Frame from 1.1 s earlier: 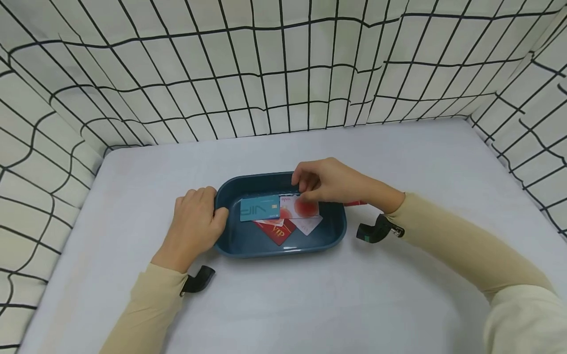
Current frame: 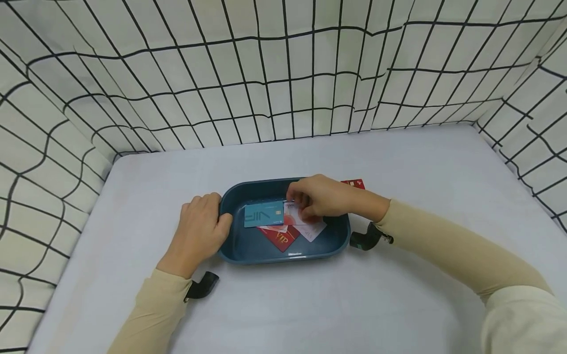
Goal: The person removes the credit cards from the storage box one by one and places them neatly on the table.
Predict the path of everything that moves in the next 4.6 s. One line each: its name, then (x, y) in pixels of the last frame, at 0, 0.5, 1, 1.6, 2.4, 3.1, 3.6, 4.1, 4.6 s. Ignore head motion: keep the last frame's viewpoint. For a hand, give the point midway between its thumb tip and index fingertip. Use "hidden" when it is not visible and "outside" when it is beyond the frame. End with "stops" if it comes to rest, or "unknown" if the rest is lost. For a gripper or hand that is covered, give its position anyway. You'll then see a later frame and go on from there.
white card with red circles: (300, 213) (300, 215) (300, 218) (300, 223) (300, 229) (299, 231) (298, 232) (302, 240) (303, 242)
right hand: (283, 209) (283, 212) (283, 215) (281, 219) (280, 222) (280, 224) (281, 226) (283, 230) (284, 233)

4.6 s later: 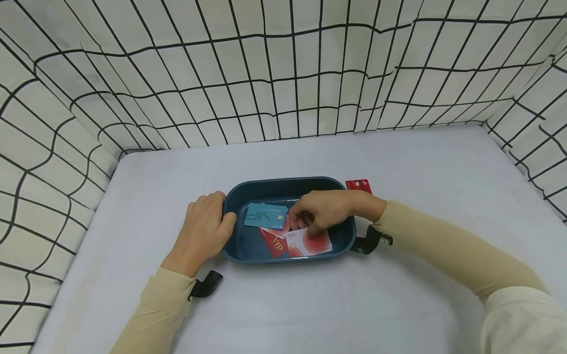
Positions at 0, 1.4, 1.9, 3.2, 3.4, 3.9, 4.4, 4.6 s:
white card with red circles: (307, 242) (295, 229) (300, 226) (332, 225) (338, 221) (353, 212) (364, 204) (367, 200)
right hand: (289, 232) (282, 214) (290, 211) (325, 209) (330, 207) (349, 200) (359, 192) (362, 189)

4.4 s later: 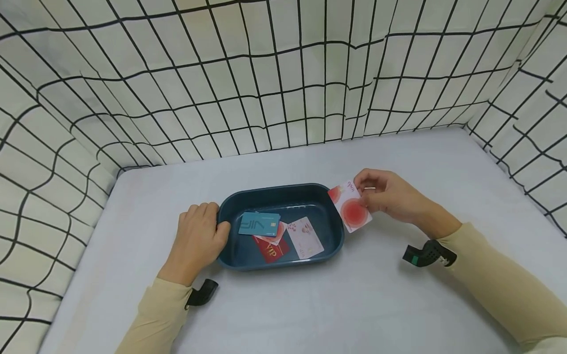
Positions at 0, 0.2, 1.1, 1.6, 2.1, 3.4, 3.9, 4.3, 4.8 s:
white card with red circles: (350, 206) (354, 200) (371, 180) (376, 178) (377, 182) (381, 188) (381, 189) stops
right hand: (345, 195) (347, 192) (358, 182) (363, 176) (366, 179) (369, 187) (368, 187) (370, 183) (372, 183)

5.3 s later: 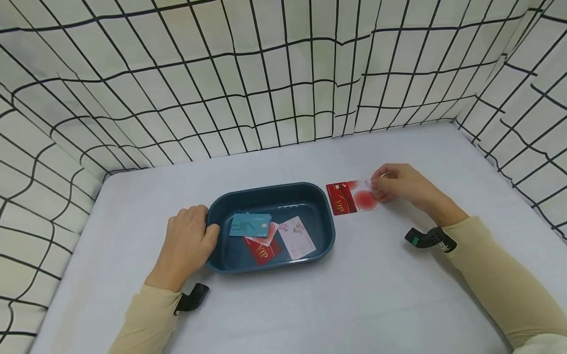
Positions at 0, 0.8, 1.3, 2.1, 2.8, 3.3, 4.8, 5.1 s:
right hand: (360, 181) (338, 179) (323, 182) (300, 191) (281, 208) (276, 212) (272, 224) (271, 231)

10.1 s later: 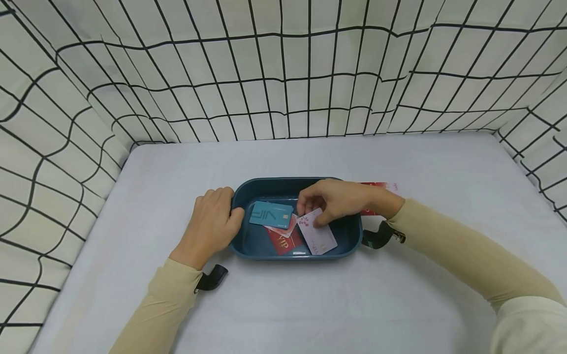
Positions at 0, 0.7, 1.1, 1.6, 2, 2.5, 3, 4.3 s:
right hand: (296, 220) (295, 221) (300, 223) (296, 226) (297, 227) (299, 225) (298, 219) (300, 205)

